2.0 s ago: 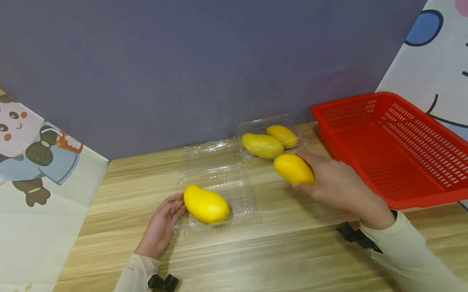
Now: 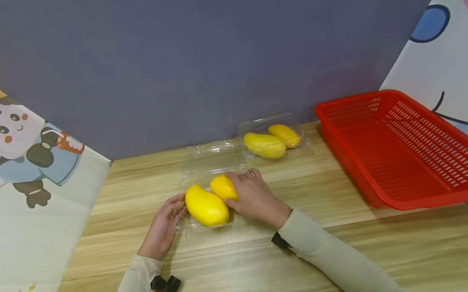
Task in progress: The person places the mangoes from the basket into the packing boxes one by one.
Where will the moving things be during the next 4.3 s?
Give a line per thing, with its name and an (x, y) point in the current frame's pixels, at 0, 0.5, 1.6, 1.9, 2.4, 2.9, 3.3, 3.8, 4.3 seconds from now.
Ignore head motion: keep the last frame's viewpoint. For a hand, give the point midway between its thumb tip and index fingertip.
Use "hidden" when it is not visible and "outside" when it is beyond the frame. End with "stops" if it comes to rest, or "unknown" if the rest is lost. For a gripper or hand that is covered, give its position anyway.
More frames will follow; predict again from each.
small orange-yellow mango: (226, 188) (227, 191) (226, 194) (225, 194) (225, 196) (231, 197) stops
large yellow mango: (206, 206) (206, 206) (205, 213) stops
left hand: (182, 200) (182, 201) (179, 205) (179, 206) (178, 207) (170, 196) (165, 185) (159, 179) (156, 180)
right hand: (226, 189) (227, 190) (225, 192) (215, 201) (213, 200) (233, 174) (237, 169) (237, 159) (238, 154)

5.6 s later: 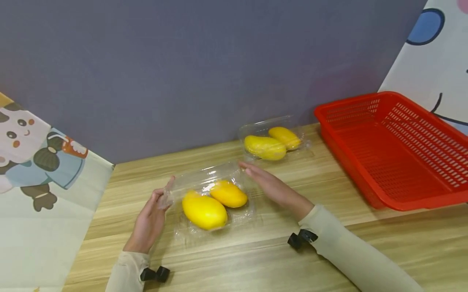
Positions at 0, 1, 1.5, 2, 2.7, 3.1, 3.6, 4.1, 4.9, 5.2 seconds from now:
small orange-yellow mango: (229, 194) (229, 194) (229, 194) (229, 190) (227, 178) stops
large yellow mango: (204, 211) (204, 211) (204, 211) (206, 207) (206, 194) stops
clear plastic clamshell box: (213, 200) (213, 196) (213, 197) (214, 195) (213, 186) stops
left hand: (163, 192) (174, 196) (178, 216) (180, 226) (183, 216) (183, 218) (183, 217) (183, 218) (184, 217) (181, 213)
right hand: (244, 166) (245, 178) (253, 204) (252, 211) (249, 201) (250, 201) (250, 201) (251, 202) (249, 202) (252, 198)

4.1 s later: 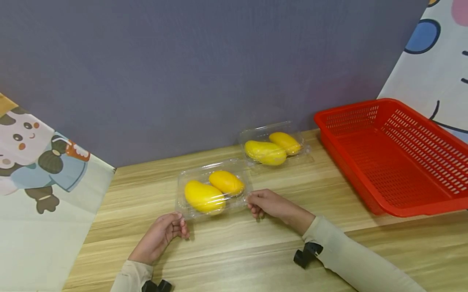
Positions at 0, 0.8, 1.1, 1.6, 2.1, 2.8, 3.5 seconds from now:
small orange-yellow mango: (227, 182) (227, 182) (227, 182) (225, 181) (224, 180) (221, 170) (220, 159)
large yellow mango: (205, 197) (205, 196) (205, 196) (204, 196) (204, 195) (201, 183) (202, 171)
clear plastic clamshell box: (214, 190) (214, 189) (213, 189) (213, 189) (213, 187) (210, 176) (210, 164)
left hand: (183, 222) (184, 221) (181, 217) (189, 205) (209, 215) (206, 199) (205, 186)
right hand: (251, 206) (249, 207) (252, 202) (241, 199) (236, 206) (231, 193) (231, 179)

